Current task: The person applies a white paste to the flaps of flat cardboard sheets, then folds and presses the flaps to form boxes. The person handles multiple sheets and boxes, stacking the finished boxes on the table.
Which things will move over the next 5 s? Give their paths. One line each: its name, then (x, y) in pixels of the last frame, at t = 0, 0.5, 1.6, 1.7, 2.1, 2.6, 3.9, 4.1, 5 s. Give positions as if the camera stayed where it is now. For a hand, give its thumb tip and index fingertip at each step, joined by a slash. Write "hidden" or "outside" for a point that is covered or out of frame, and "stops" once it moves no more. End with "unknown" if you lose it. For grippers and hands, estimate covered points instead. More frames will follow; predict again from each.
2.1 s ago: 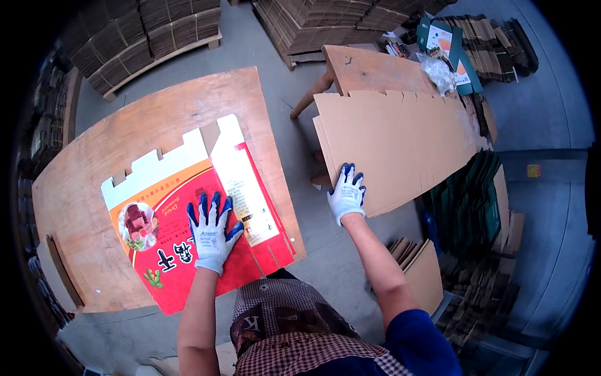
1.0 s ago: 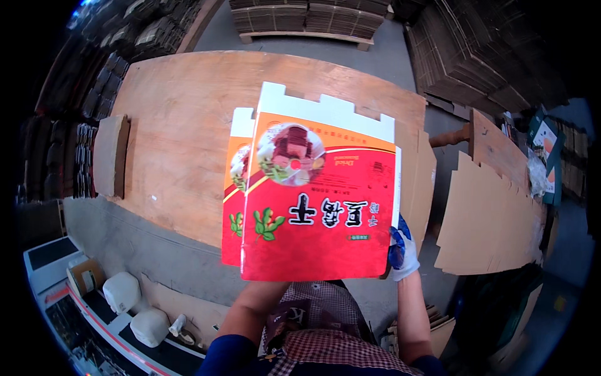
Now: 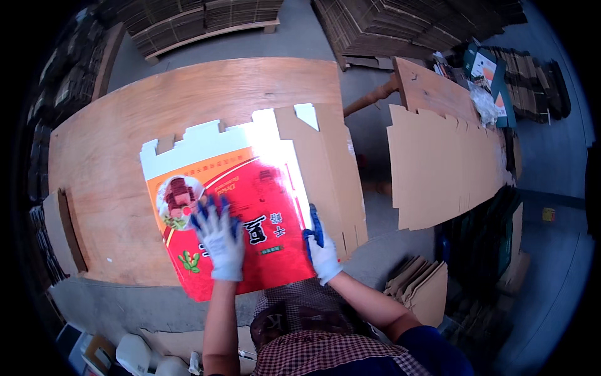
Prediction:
red printed cardboard box: (254, 202) (258, 198) (242, 203) (245, 203) (241, 206) (180, 277) (180, 277) (180, 277) hidden
red printed cardboard box: (443, 167) (443, 167) (443, 167) (443, 167) (443, 167) (443, 167) (253, 214) (253, 211) (263, 196)
left hand: (237, 224)/(223, 203) (280, 202)/(267, 177) (284, 206)/(271, 185) (285, 203)/(274, 181) (288, 180)/(286, 155) (291, 215)/(279, 182) (213, 236)/(190, 226) (184, 237)/(175, 227) (294, 198)/(282, 175)
right hand: (308, 234)/(312, 213) (375, 186)/(372, 176) (289, 155)/(286, 136) (292, 156)/(289, 136) (290, 186)/(294, 159) (352, 199)/(384, 178) (330, 210)/(326, 192) (329, 212)/(328, 194) (363, 207)/(371, 190)

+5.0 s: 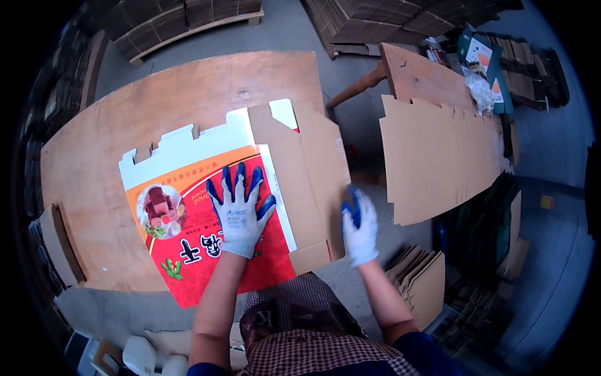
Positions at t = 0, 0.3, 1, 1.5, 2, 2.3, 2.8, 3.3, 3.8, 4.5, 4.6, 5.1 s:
red printed cardboard box: (239, 202) (233, 204) (225, 205) (225, 208) (230, 211) (223, 205) (234, 198) (241, 193) (177, 268) hidden hidden hidden
red printed cardboard box: (441, 158) (441, 158) (441, 158) (441, 158) (441, 158) (441, 158) (441, 158) (453, 165) (269, 196) (248, 192) (250, 191) (234, 196)
left hand: (271, 202)/(257, 178) (271, 206)/(257, 183) (268, 201)/(256, 180) (272, 205)/(267, 181) (207, 208)/(176, 192) (158, 231)/(138, 232) (161, 226)/(136, 224) (169, 222)/(146, 216) (175, 219)/(157, 209) (271, 191)/(260, 161) (276, 190)/(267, 159) (278, 194)/(268, 163)
right hand: (345, 209)/(354, 190) (348, 202)/(345, 184) (273, 167)/(271, 141) (277, 170)/(274, 146) (285, 243)/(296, 216) (301, 221)/(319, 196) (349, 196)/(380, 174) (415, 201)/(431, 178) (437, 246)/(444, 195) (307, 216)/(310, 193) (324, 210)/(330, 187) (342, 184)/(343, 164)

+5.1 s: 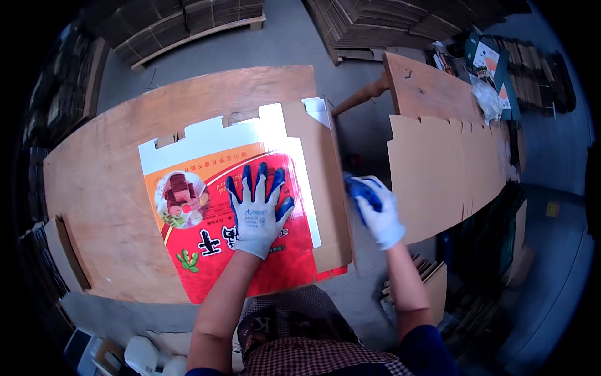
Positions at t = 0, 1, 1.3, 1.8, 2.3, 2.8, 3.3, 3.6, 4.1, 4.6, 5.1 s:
red printed cardboard box: (446, 174) (446, 174) (446, 174) (457, 179) (388, 189) (244, 215) (263, 206) (268, 202) (251, 201) (251, 199) (256, 204)
left hand: (290, 205)/(281, 174) (299, 176)/(299, 149) (307, 186)/(299, 149) (314, 240)/(309, 207) (285, 227)/(289, 208) (202, 259)/(190, 245) (299, 207)/(294, 178) (303, 203)/(295, 176) (293, 200)/(290, 175) (299, 183)/(306, 154) (307, 192)/(300, 160)
right hand: (353, 198)/(354, 178) (303, 190)/(308, 168) (312, 249)/(325, 226) (411, 211)/(426, 191) (528, 241)/(525, 210) (338, 213)/(335, 190) (329, 227)/(333, 210) (390, 198)/(385, 187) (309, 193)/(313, 176) (308, 192)/(309, 171) (338, 242)/(360, 219)

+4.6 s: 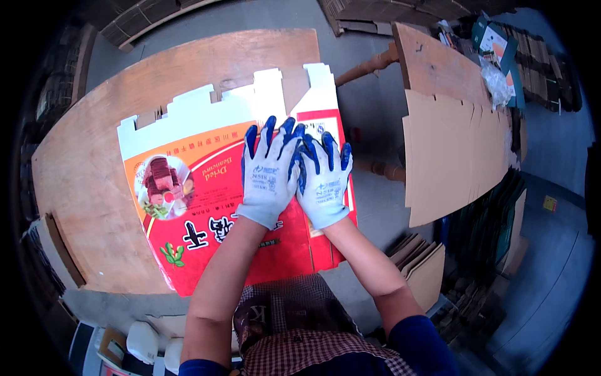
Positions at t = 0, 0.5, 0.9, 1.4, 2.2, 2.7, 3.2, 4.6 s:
red printed cardboard box: (455, 155) (455, 155) (462, 159) (482, 185) (241, 194) (246, 191) (236, 187) (242, 190)
left hand: (289, 162)/(296, 130) (298, 172)/(290, 136) (175, 205)/(139, 197) (181, 203)/(142, 201) (275, 191)/(262, 156) (291, 185)/(277, 156) (287, 185)/(278, 154) (305, 169)/(297, 130)
right hand: (299, 171)/(301, 149) (334, 227)/(358, 202) (406, 185)/(425, 165) (561, 287)/(572, 252) (312, 219)/(319, 194) (381, 187)/(376, 168) (300, 158)/(304, 125) (301, 231)/(312, 204)

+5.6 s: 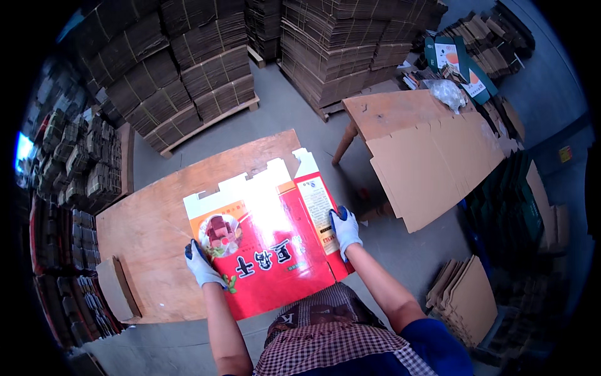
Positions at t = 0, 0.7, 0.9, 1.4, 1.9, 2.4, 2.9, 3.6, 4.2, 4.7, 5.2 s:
red printed cardboard box: (268, 240) (282, 276) (301, 284) (301, 292) (251, 239) (267, 253) (272, 248) (280, 252) (281, 250) (271, 239) (257, 248)
left hand: (196, 241)/(197, 239) (173, 285)/(166, 268) (184, 314)/(174, 297) (184, 322)/(173, 306) (158, 283)/(160, 270) (184, 252)/(194, 253) (243, 248)/(228, 235) (321, 178)/(327, 161) (321, 174)/(332, 166) (272, 223)/(267, 206) (274, 236)/(271, 218)
right hand: (332, 213)/(342, 208) (363, 232)/(363, 212) (374, 249)/(371, 228) (388, 246)/(384, 220) (359, 215)/(354, 197) (343, 222)/(336, 216) (346, 218)/(352, 203) (334, 205)/(341, 204) (340, 219)/(340, 203) (366, 199)/(347, 200) (293, 241)/(292, 218)

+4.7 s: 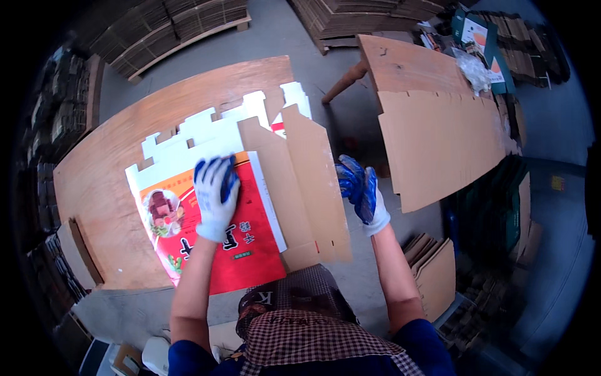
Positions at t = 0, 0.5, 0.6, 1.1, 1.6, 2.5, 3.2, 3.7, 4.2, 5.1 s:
red printed cardboard box: (235, 211) (214, 218) (214, 218) (209, 215) (214, 220) (257, 201) (257, 201) (257, 201) hidden hidden
small red-topped container: (350, 143) (350, 143) (350, 143) (350, 143) (350, 143) (350, 143) (350, 143) (350, 143) (350, 144) (331, 146)
left hand: (238, 179)/(233, 158) (239, 194)/(237, 172) (244, 186)/(244, 165) (248, 174)/(252, 156) (253, 174)/(249, 154) (253, 215)/(243, 193) (279, 220)/(278, 196) (373, 228)/(372, 216) (365, 199)/(364, 188) (369, 199)/(365, 188)
right hand: (368, 167)/(340, 160) (264, 206)/(265, 175) (264, 203)/(265, 173) (260, 188)/(252, 190) (280, 232)/(271, 250) (387, 218)/(372, 216) (382, 237)/(377, 241) (388, 199)/(387, 202) (342, 156)/(343, 147) (335, 155)/(334, 152)

